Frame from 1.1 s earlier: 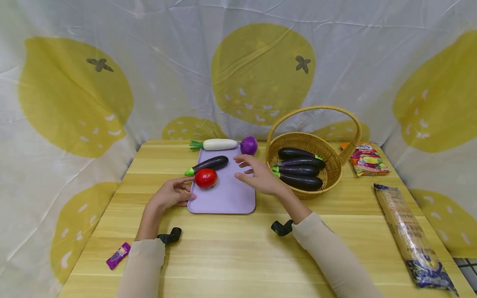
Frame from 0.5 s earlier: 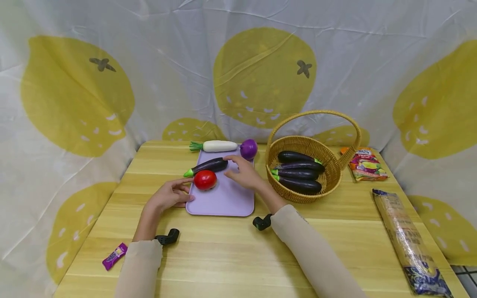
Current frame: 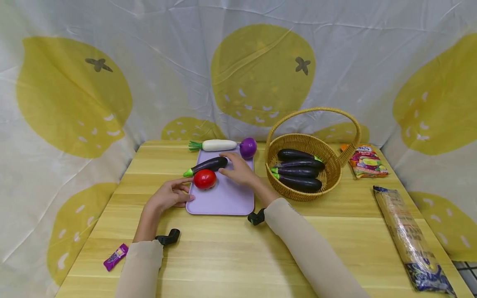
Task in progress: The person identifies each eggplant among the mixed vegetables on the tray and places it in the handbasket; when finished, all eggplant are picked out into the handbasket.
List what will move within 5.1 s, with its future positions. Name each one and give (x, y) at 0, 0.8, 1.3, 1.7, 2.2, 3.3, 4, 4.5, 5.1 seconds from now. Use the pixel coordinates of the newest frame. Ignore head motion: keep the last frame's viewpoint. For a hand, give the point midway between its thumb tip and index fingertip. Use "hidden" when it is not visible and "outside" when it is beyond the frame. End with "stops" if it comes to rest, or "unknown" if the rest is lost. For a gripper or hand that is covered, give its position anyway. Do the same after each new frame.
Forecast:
dark purple eggplant with green stem: (209, 166) (206, 163) (207, 166) (213, 163) (217, 160) (253, 161) (297, 158) (302, 162) (302, 161)
right hand: (214, 162) (210, 160) (210, 163) (217, 161) (220, 159) (258, 160) (301, 160) stops

